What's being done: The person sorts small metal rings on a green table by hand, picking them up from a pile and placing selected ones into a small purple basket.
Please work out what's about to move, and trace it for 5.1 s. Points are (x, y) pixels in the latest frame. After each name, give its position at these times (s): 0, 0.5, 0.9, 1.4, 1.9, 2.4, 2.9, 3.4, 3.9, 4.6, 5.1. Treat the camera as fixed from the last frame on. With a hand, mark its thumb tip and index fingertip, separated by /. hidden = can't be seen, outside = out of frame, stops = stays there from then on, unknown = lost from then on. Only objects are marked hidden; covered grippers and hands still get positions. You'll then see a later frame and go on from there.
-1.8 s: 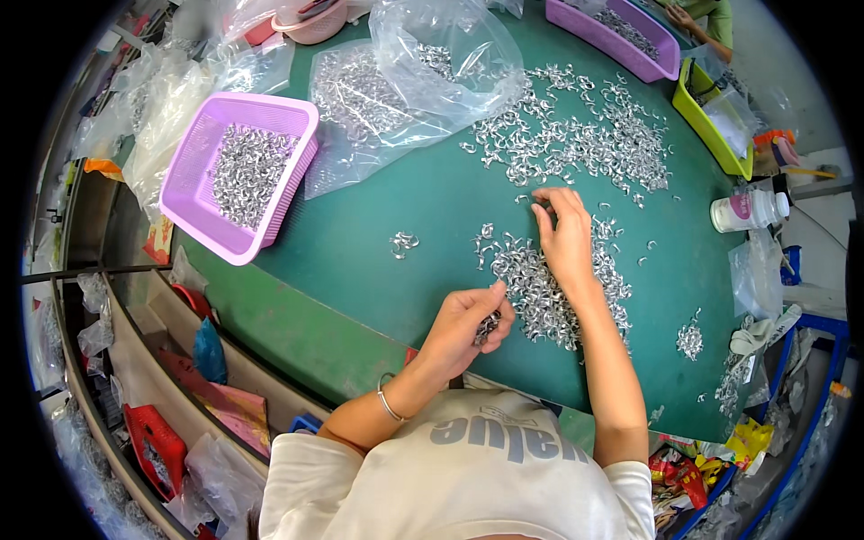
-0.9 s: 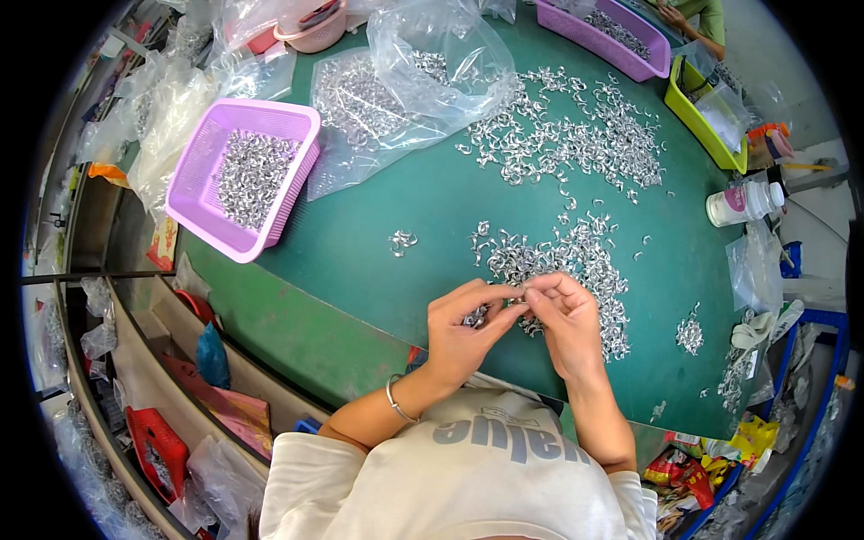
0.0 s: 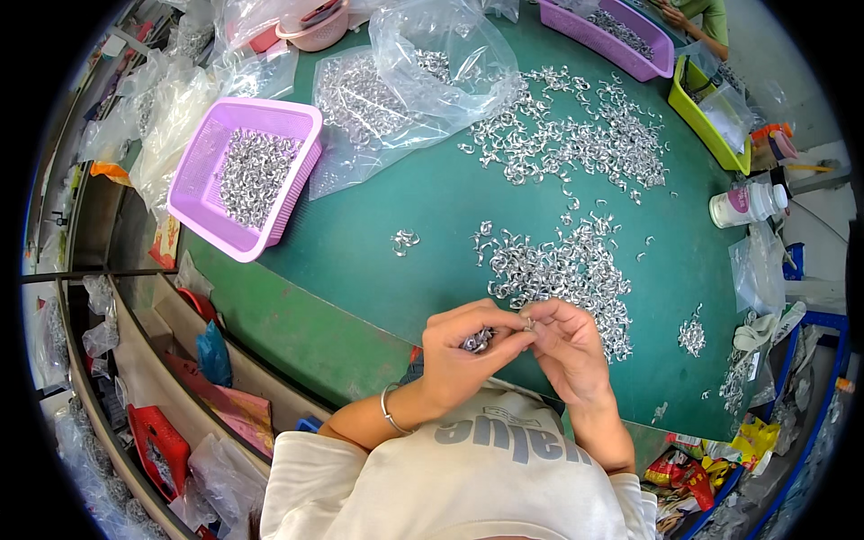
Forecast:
handful of small silver metal rings: (477, 340) (472, 328) (460, 314) (469, 317) (464, 308) (467, 343) (390, 262) (477, 319) (507, 341) (389, 247) (443, 279)
small silver metal ring: hidden hidden hidden hidden (514, 262) (526, 321) (419, 238) hidden hidden hidden hidden
small silver metal ring: hidden hidden hidden hidden hidden hidden hidden (548, 318) (580, 332) (409, 231) hidden
left hand: (524, 336)/(521, 324) (473, 296)/(482, 315) (466, 279)/(471, 291) (469, 278)/(477, 276) (500, 305)/(497, 293) (517, 335)/(513, 325) (421, 248)/(418, 248) (526, 324)/(527, 309) (556, 340)/(564, 322) (404, 234)/(398, 227) (465, 268)/(459, 255)
right hand: (538, 328)/(528, 314) (482, 263)/(488, 232) (532, 276)/(531, 270) (508, 237)/(510, 221) (521, 270)/(517, 259) (529, 319)/(527, 302) (519, 259)/(517, 242) (530, 331)/(534, 311) (566, 337)/(574, 325) (511, 255)/(506, 239) (508, 254)/(508, 246)

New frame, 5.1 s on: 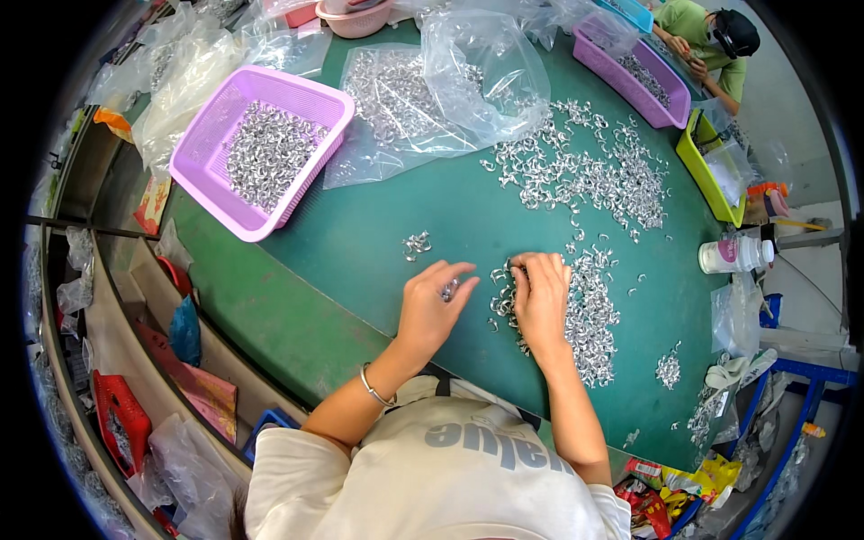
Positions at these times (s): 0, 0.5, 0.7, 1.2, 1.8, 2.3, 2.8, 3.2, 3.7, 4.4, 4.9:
handful of small silver metal rings: (450, 289) (458, 298) (478, 312) (496, 338) (492, 342) (451, 311) (450, 313) (467, 315) (478, 337) (398, 255) (430, 280)
small silver metal ring: hidden (500, 279) (518, 307) (548, 338) (546, 345) hidden hidden hidden hidden hidden hidden
small silver metal ring: hidden hidden hidden hidden hidden hidden hidden (515, 313) (528, 334) (422, 239) hidden
left hand: (473, 281)/(469, 268) (487, 293)/(487, 287) (510, 310)/(515, 312) (540, 346)/(549, 331) (535, 348)/(537, 341) (454, 277)/(466, 297) (453, 271)/(465, 295) (500, 313)/(500, 305) (518, 340)/(521, 324) (419, 247)/(414, 239) (461, 276)/(463, 267)
right hand: (513, 273)/(515, 265) (505, 293)/(510, 264) (519, 323)/(534, 287) (547, 346)/(545, 335) (547, 348)/(545, 340) (498, 320)/(500, 305) (495, 290)/(500, 277) (526, 315)/(520, 306) (536, 340)/(531, 330) (534, 307)/(538, 290) (511, 288)/(515, 264)

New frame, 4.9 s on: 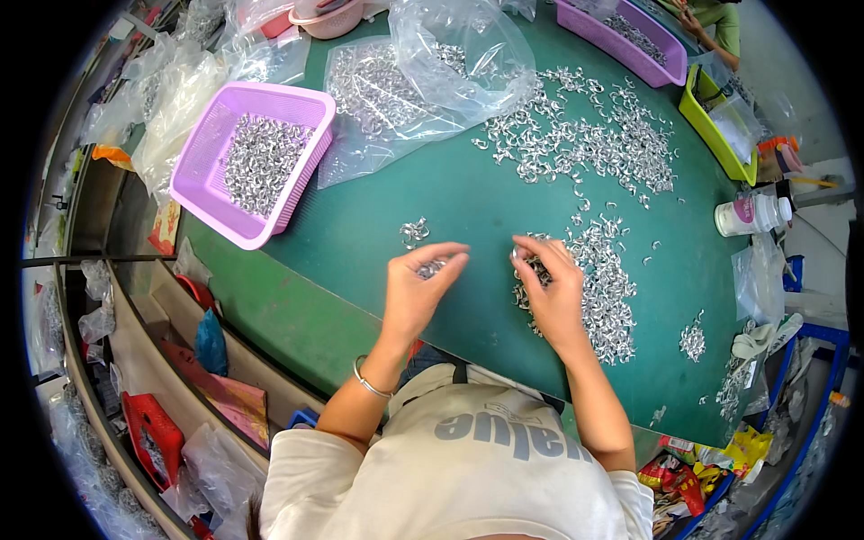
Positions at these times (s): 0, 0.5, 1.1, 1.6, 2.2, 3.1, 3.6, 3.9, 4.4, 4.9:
handful of small silver metal rings: (431, 267) (479, 306) (472, 317) (477, 317) (483, 321) hidden hidden hidden (530, 229) (556, 255)
small silver metal ring: (514, 252) (526, 301) (502, 303) hidden hidden hidden hidden hidden hidden hidden
left hand: (461, 260)/(463, 250) (519, 312)/(518, 304) (496, 288)/(496, 306) (493, 276)/(493, 309) (494, 278)/(498, 313) (555, 223)/(538, 241) (574, 183)/(543, 208) (561, 186)/(548, 213) (553, 230)/(547, 240) (580, 268)/(580, 256)
right hand: (516, 267)/(517, 242) (530, 314)/(531, 293) (533, 303)/(536, 282) (542, 293)/(545, 283) (602, 273)/(603, 264) (538, 232)/(550, 225) (550, 210)/(557, 211) (552, 225)/(561, 229) (594, 250)/(597, 245) (595, 258)/(597, 252)

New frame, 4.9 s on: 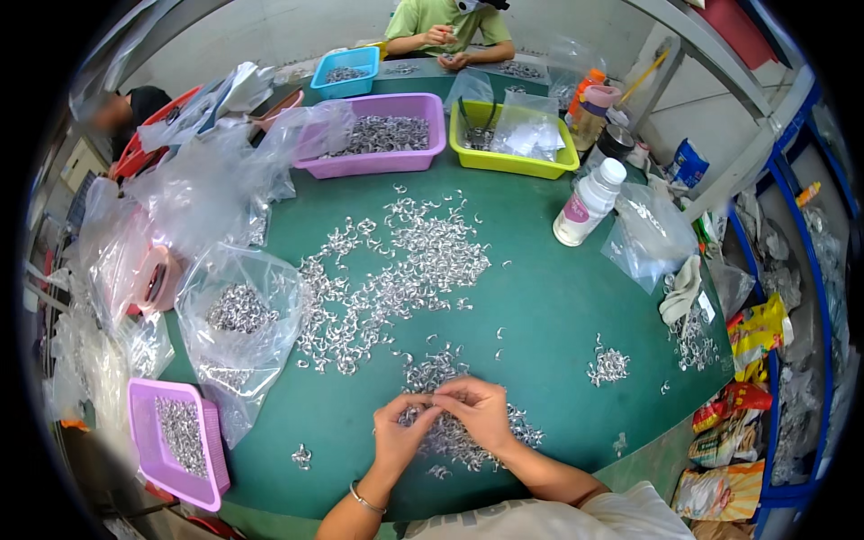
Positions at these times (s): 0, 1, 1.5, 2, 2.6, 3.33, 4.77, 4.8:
handful of small silver metal rings: (408, 416) (415, 421) (413, 427) (416, 440) (415, 440) (307, 473) (416, 487) (415, 487)
small silver metal ring: hidden (455, 400) (452, 413) (457, 426) (456, 423) (306, 451) hidden hidden
left hand: (436, 411)/(430, 401) (443, 412)/(442, 402) (443, 417)/(441, 408) (450, 434)/(446, 426) (447, 430)/(446, 422) (311, 457)/(305, 454) (446, 475)/(443, 463) (446, 475)/(443, 463)
right hand: (438, 399)/(437, 393) (461, 403)/(455, 390) (458, 421)/(454, 405) (462, 427)/(456, 414) (466, 418)/(457, 414) (461, 381)/(462, 376) (457, 475)/(453, 464) (457, 476)/(453, 466)

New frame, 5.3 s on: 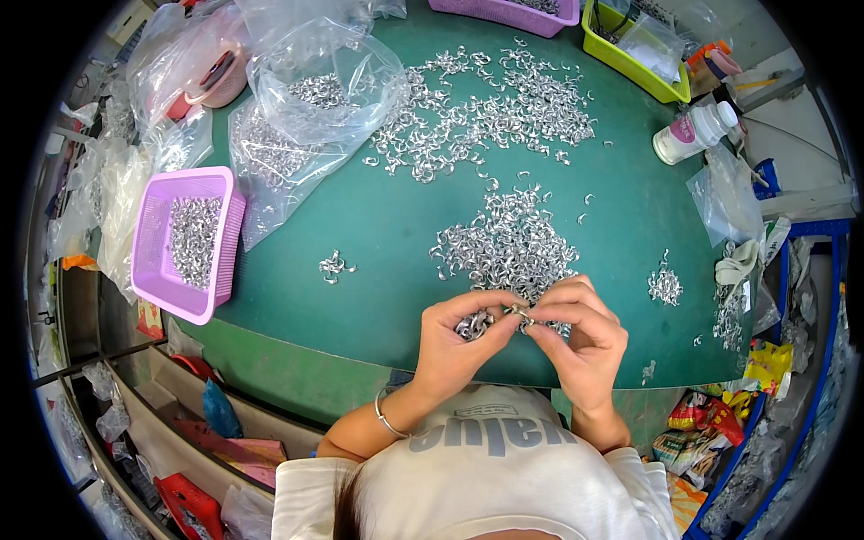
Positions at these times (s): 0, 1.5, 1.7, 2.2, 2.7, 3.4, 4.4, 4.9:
handful of small silver metal rings: (473, 325) (371, 293) (426, 299) (459, 303) (459, 314) (456, 322) (457, 331) (432, 321)
small silver metal ring: hidden hidden hidden (500, 289) (509, 308) (506, 312) (509, 321) hidden
left hand: (514, 319)/(519, 302) (395, 276)/(398, 268) (445, 284)/(460, 292) (492, 298)/(495, 279) (495, 306)/(499, 301) (498, 317)/(499, 304) (504, 329)/(501, 320) (435, 292)/(445, 305)
right hand: (526, 330)/(533, 313) (497, 258)/(497, 251) (499, 260)/(499, 253) (510, 286)/(505, 280) (518, 312)/(513, 297) (514, 319)/(510, 307) (514, 319)/(505, 307) (497, 274)/(500, 253)

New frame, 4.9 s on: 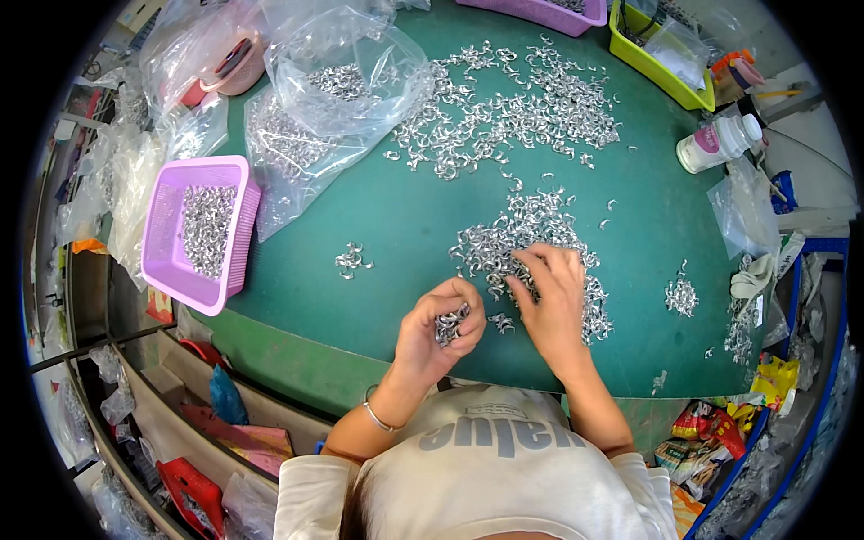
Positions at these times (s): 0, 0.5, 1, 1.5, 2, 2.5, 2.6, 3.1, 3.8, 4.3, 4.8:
handful of small silver metal rings: (450, 324) (444, 319) (451, 306) (469, 320) (472, 328) (470, 328) (471, 349) (470, 347) (460, 340) (466, 339) (455, 321)
small silver metal ring: hidden hidden (509, 280) (513, 315) (520, 323) (514, 321) (506, 321) hidden hidden hidden hidden
left hand: (454, 294)/(463, 308) (442, 274)/(458, 295) (481, 296)/(486, 286) (504, 316)/(506, 306) (510, 329)/(509, 314) (505, 324)/(505, 319) (490, 320)/(495, 322) (472, 300)/(485, 340) (461, 295)/(475, 334) (469, 298)/(489, 316) (491, 312)/(491, 294)
right hand: (517, 277)/(521, 256) (505, 279)/(509, 266) (514, 288)/(513, 279) (513, 327)/(518, 312) (530, 320)/(521, 312) (521, 321)/(517, 321) (519, 315)/(519, 308) (494, 278)/(492, 260) (500, 250)/(499, 231) (475, 242)/(479, 238) (504, 303)/(502, 300)

